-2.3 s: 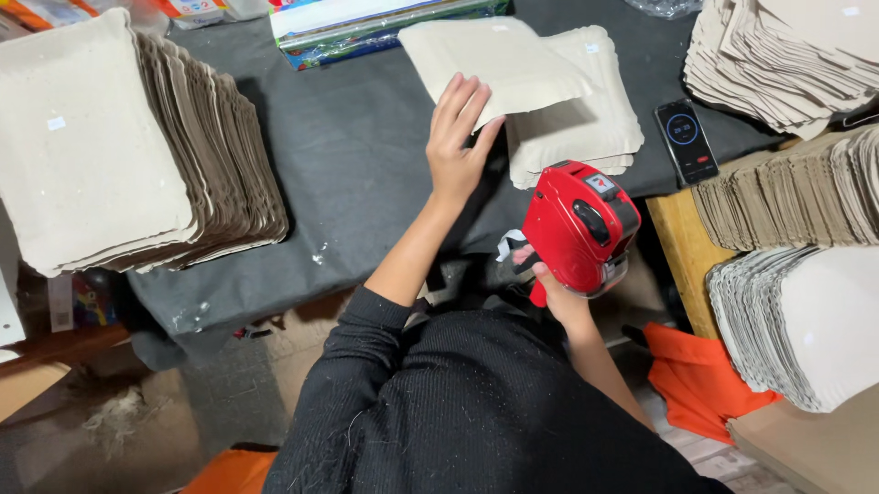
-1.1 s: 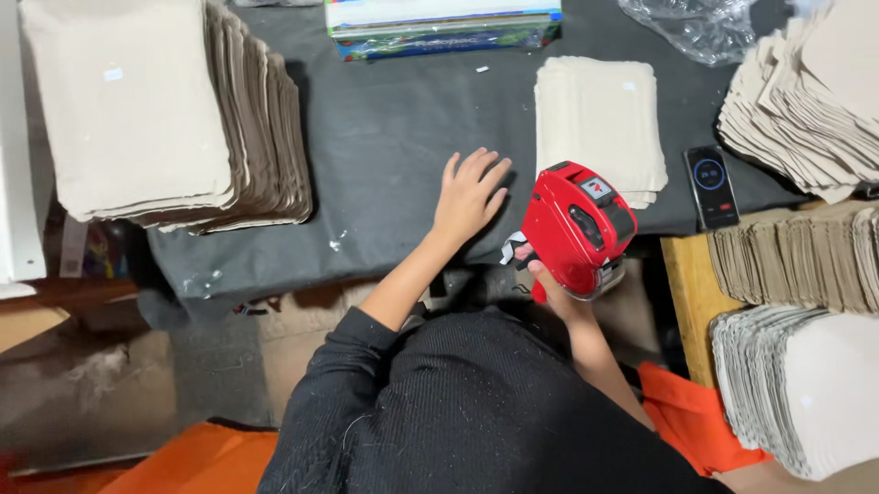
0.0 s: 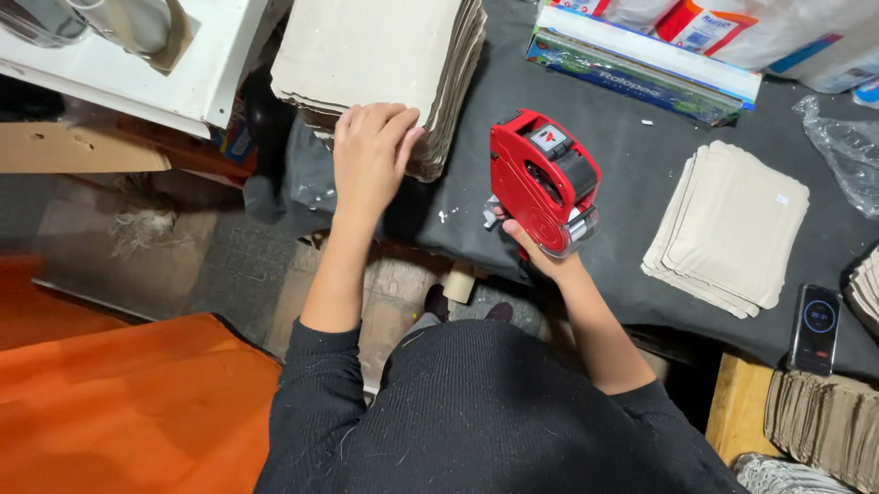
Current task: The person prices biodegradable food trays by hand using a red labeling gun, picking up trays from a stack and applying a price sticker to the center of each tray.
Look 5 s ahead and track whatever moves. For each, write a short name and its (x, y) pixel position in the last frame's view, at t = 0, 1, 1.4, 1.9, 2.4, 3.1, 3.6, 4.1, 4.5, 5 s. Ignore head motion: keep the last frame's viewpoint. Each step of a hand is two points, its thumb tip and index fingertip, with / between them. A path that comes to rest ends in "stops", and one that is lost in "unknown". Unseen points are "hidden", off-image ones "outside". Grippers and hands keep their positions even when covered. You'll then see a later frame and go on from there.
red labeling gun: (543, 182) (609, 220) (689, 282) (654, 259) (669, 262) (651, 207) (629, 206) (614, 268) (634, 265) (668, 252)
beige paper food tray: (368, 41) (466, 28) (595, 93) (590, 205) (595, 190) (595, 190) (595, 190) (595, 190) (595, 190) (614, 173)
left hand: (419, 128)/(414, 115) (398, 61)/(409, 52) (497, 134)/(503, 136) (510, 239)/(511, 239) (554, 269)/(565, 218) (573, 255)/(575, 203) (573, 255)/(572, 204) (570, 263)/(575, 203) (564, 261)/(579, 208) (588, 236)/(586, 190)
right hand: (507, 220)/(501, 204) (558, 247)/(553, 231) (616, 280)/(618, 269) (607, 268)/(629, 266) (616, 266)/(630, 259) (609, 226)/(605, 244) (596, 230)/(597, 250) (581, 293)/(579, 309) (588, 285)/(591, 291) (610, 268)/(622, 267)

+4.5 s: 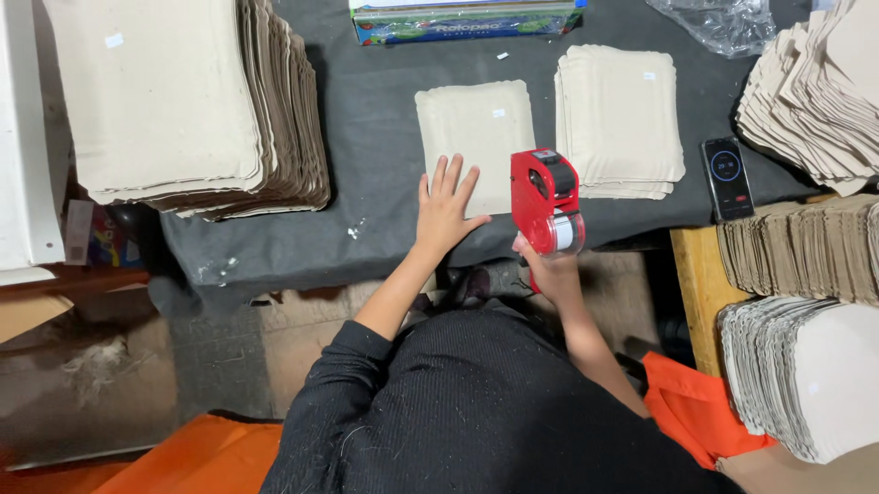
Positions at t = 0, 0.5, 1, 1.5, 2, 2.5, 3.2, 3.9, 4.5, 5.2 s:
red labeling gun: (545, 202) (565, 179) (643, 196) (673, 209) (620, 186) (573, 181) (472, 188) (417, 166) (398, 162) (528, 156)
beige paper food tray: (477, 148) (486, 126) (573, 88) (617, 116) stops
beige paper food tray: (154, 86) (154, 86) (154, 86) (154, 86) (154, 86) (154, 86) (176, 98) (176, 102) (121, 100) (342, 50)
left hand: (489, 223)/(477, 169) (494, 194)/(472, 152) (546, 167)/(532, 124) (614, 186)/(613, 148) (568, 166)/(573, 133) (435, 161)/(427, 140) (266, 168)/(255, 162) (268, 171)/(251, 163) (156, 157)/(161, 150) (274, 154)/(291, 151)
right hand: (514, 238)/(519, 243) (522, 216)/(533, 211) (584, 215)/(587, 206) (624, 225)/(633, 224) (594, 210)/(620, 208) (528, 204)/(533, 191) (432, 227)/(448, 191) (390, 209)/(399, 169) (382, 205)/(381, 181) (471, 193)/(471, 172)

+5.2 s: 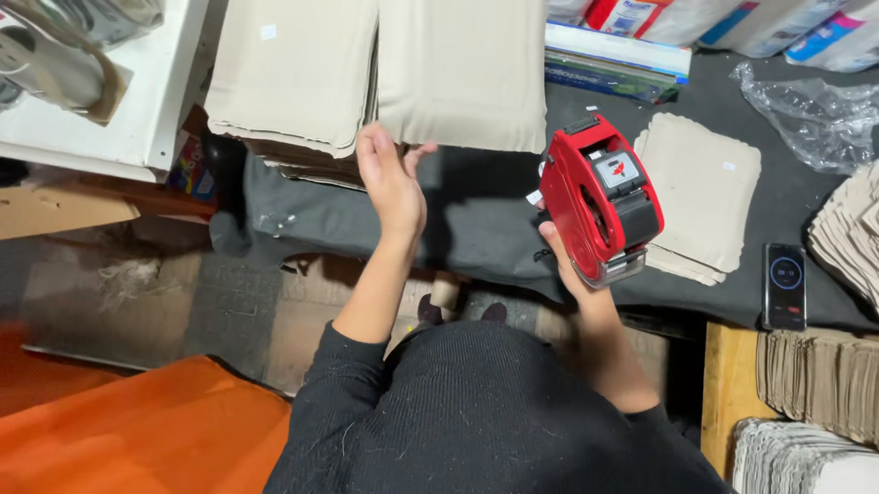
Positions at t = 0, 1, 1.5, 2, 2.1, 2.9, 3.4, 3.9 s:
red labeling gun: (600, 200) (626, 235) (625, 221) (602, 200) (603, 190) (580, 200) (582, 247) (576, 174)
beige paper food tray: (461, 62) (534, 171) (543, 167) stops
left hand: (376, 133)/(390, 134) (527, 214)/(519, 166) (526, 207)/(529, 168) (537, 202)/(531, 165) (537, 202)/(531, 164) (533, 202)/(527, 166) (532, 201)/(526, 165) (501, 201)/(503, 175)
right hand: (535, 219)/(541, 200) (581, 258)/(590, 248) (580, 238)/(589, 240) (563, 221)/(581, 224) (564, 213)/(578, 222) (551, 233)/(565, 252) (554, 277)/(566, 293) (556, 206)/(556, 200)

